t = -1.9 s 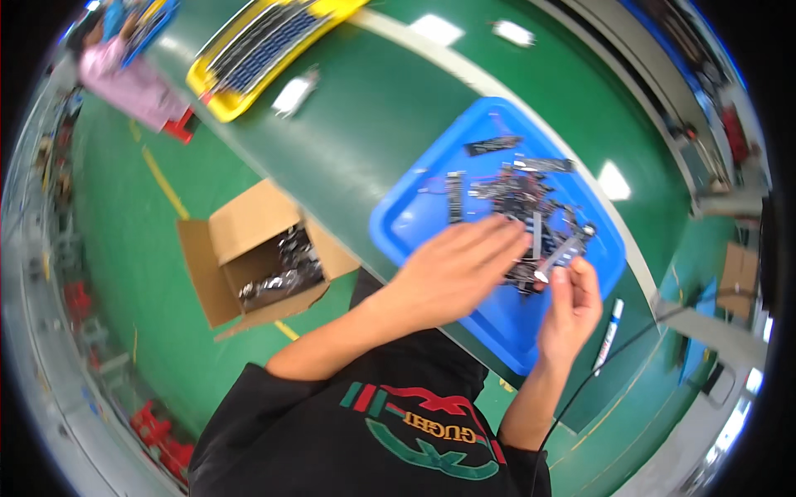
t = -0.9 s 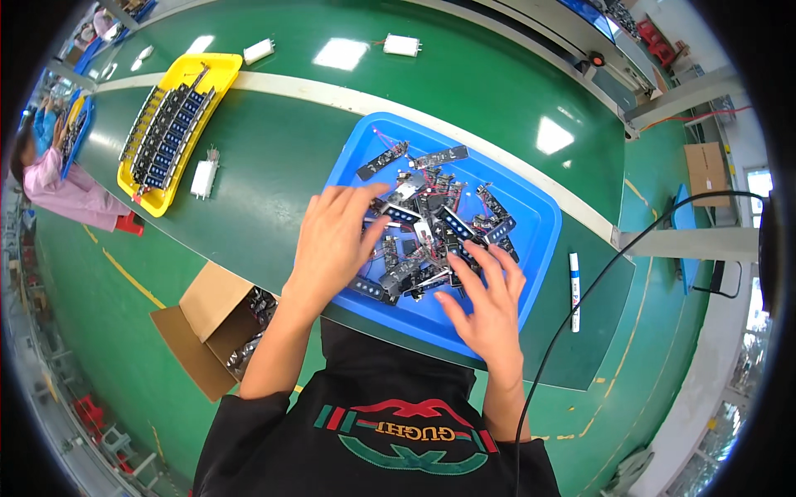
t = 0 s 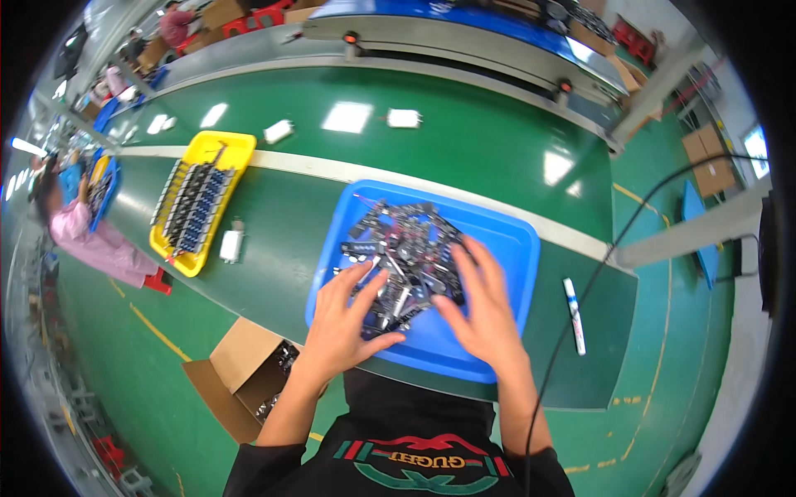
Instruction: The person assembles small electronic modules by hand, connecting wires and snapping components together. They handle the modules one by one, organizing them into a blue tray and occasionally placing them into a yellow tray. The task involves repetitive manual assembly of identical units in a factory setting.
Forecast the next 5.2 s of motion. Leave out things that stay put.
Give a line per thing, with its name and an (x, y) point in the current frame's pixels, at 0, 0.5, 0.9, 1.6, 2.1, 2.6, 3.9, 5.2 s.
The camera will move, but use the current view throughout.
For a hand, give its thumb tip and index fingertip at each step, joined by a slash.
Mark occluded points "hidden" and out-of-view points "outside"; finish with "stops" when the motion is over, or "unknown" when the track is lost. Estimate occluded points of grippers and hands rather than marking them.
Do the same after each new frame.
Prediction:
black circuit board panel: (205, 211) (204, 203) (210, 197) (250, 229) (457, 342) (443, 354) (426, 354) (436, 347)
left hand: (396, 333)/(379, 270) (208, 209)/(185, 191) (194, 197)/(188, 194) (226, 231)/(227, 230) (470, 340)/(471, 327) (469, 327)/(467, 328) (451, 322)/(445, 322) (446, 317)/(444, 314)
right hand: (445, 301)/(464, 251) (500, 325)/(508, 296) (501, 327)/(508, 300) (487, 330)/(497, 305) (503, 331)/(500, 338) (483, 309)/(487, 308) (458, 319)/(459, 320) (460, 285)/(450, 299)

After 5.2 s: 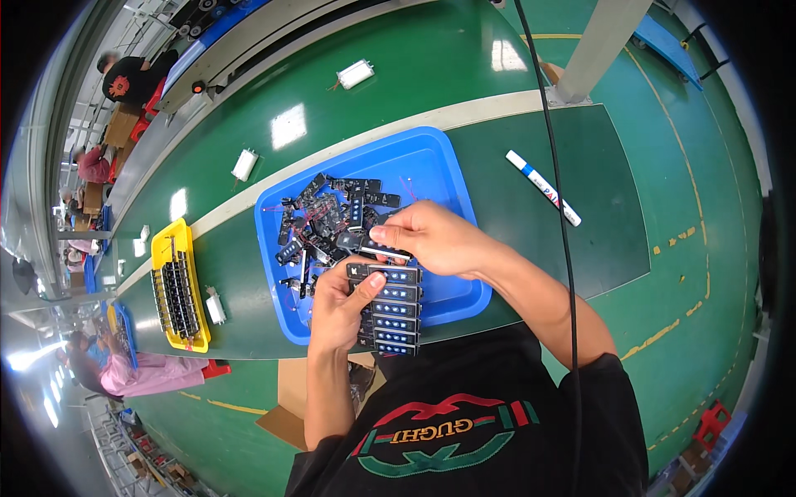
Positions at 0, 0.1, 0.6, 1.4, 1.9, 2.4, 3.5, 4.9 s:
black circuit board panel: (387, 307) (385, 305) (383, 301) (379, 302) (390, 298) (390, 294) (380, 283) (377, 280)
left hand: (379, 273)/(382, 270) (378, 269)/(380, 269) (385, 283)/(385, 270) (387, 282)/(381, 266) (392, 284)/(380, 261) (394, 275)/(390, 264) (399, 296)/(393, 277) (395, 294)/(381, 264)
right hand: (374, 235)/(380, 252) (379, 234)/(384, 234) (383, 254)/(393, 257) (381, 252)/(394, 245) (388, 272)/(401, 262) (383, 236)/(383, 228) (392, 279)/(398, 258) (391, 279)/(401, 273)

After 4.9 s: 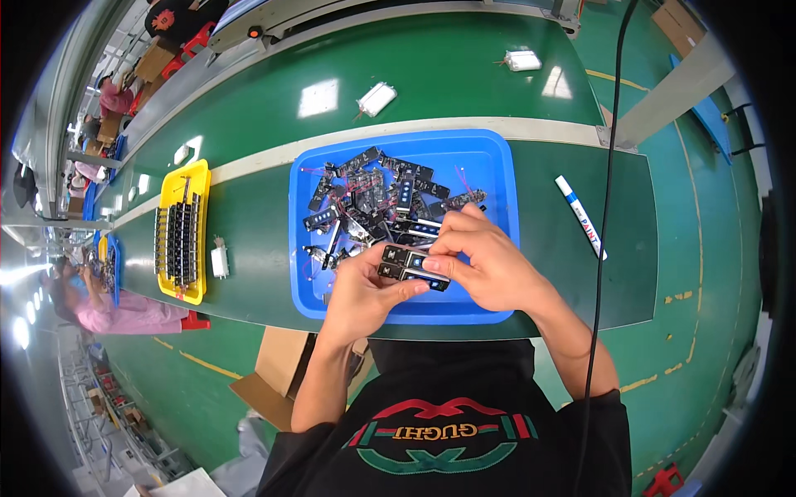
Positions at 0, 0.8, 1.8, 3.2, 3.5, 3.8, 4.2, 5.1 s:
black circuit board panel: (188, 244) (188, 244) (187, 231) (395, 280) (469, 258) (504, 212) (505, 195) (422, 314)
pile of small wired circuit modules: (376, 205) (376, 205) (376, 205) (376, 205) (376, 205) (352, 219) (345, 195) (382, 207)
left hand: (427, 285)/(419, 252) (414, 270)/(405, 243) (192, 261)/(179, 252) (324, 300)/(329, 280) (351, 295)/(348, 270) (444, 300)/(455, 267) (409, 259)/(404, 213) (423, 287)/(425, 283)
right hand: (430, 269)/(438, 265) (462, 227)/(464, 219) (506, 255)/(499, 244) (462, 257)/(465, 242) (545, 242)/(542, 230) (582, 226)/(569, 212) (572, 219)/(556, 212) (439, 261)/(446, 254)

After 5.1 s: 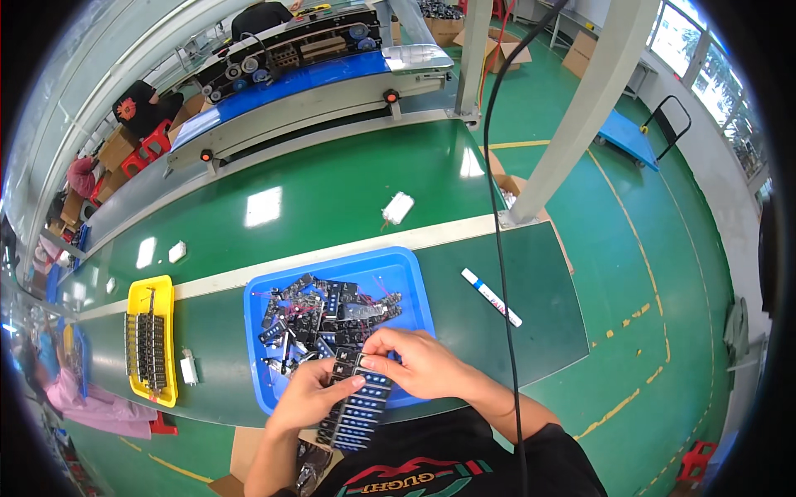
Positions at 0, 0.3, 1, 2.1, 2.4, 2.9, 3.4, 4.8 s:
left hand: (361, 382)/(362, 379) (368, 372)/(373, 369) (364, 378)/(367, 372) (367, 386)/(364, 370) (372, 384)/(371, 375) (376, 384)/(374, 379) (375, 394)/(358, 372) (370, 381)/(366, 368)
right hand: (367, 360)/(374, 354) (366, 356)/(380, 357) (371, 367)/(376, 358) (370, 373)/(379, 371) (371, 368)/(377, 366) (368, 359)/(379, 371) (379, 386)/(389, 380) (364, 366)/(373, 359)

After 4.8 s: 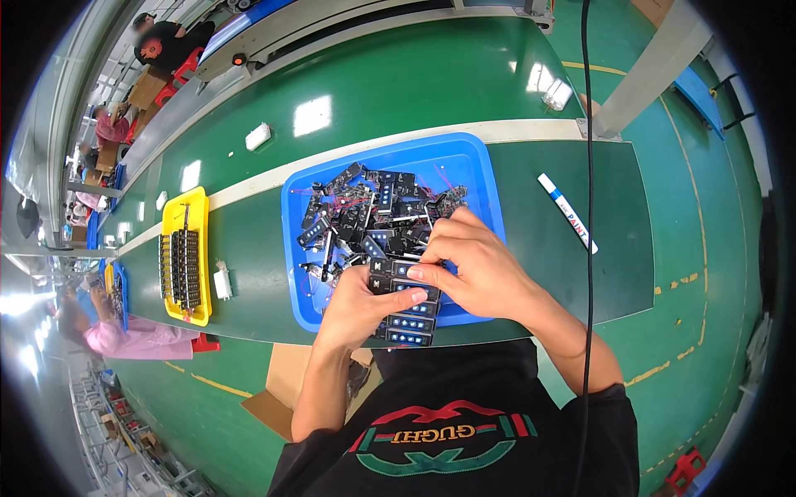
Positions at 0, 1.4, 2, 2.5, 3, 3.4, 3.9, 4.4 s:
black circuit board panel: (405, 303) (407, 298) (397, 286) (403, 291) (400, 284) (402, 284) hidden hidden
left hand: (423, 295)/(420, 278) (423, 302)/(423, 288) (409, 291)/(395, 271) (420, 293)/(415, 279) (415, 302)/(408, 276) (413, 294)/(407, 272) (359, 266)/(343, 240) (217, 286)/(201, 280)
right hand: (418, 275)/(430, 268) (417, 266)/(422, 270) (417, 283)/(423, 268) (422, 254)/(422, 256) (420, 290)/(431, 277) (420, 275)/(426, 277) (423, 229)/(431, 227) (491, 238)/(487, 237)

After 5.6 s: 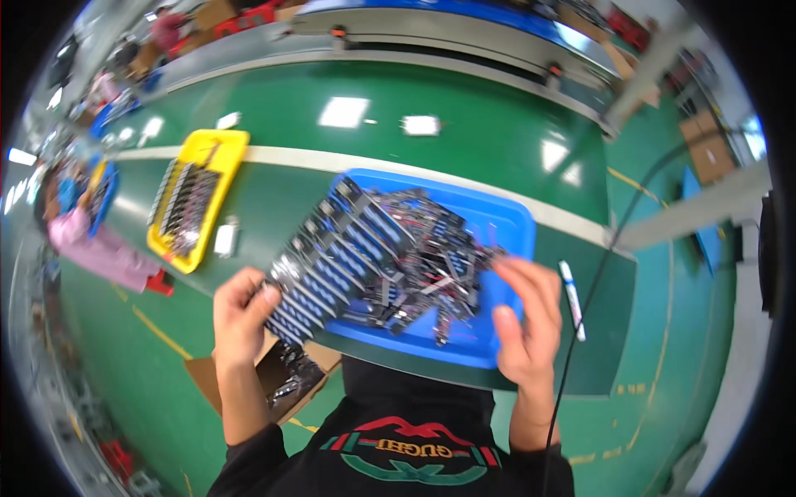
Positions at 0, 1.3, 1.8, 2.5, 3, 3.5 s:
black circuit board panel: (333, 261) (437, 334) (445, 337) (440, 325) (436, 332) (436, 324)
left hand: (272, 285)/(272, 284) (455, 308)/(456, 303) (461, 324)/(466, 312) (453, 325)/(456, 309) (457, 324)/(457, 313) (452, 321)/(449, 305)
right hand: (496, 302)/(501, 276) (466, 301)/(472, 298) (467, 290)/(460, 294) (464, 289)/(467, 293) (460, 307)/(465, 296) (454, 296)/(455, 297)

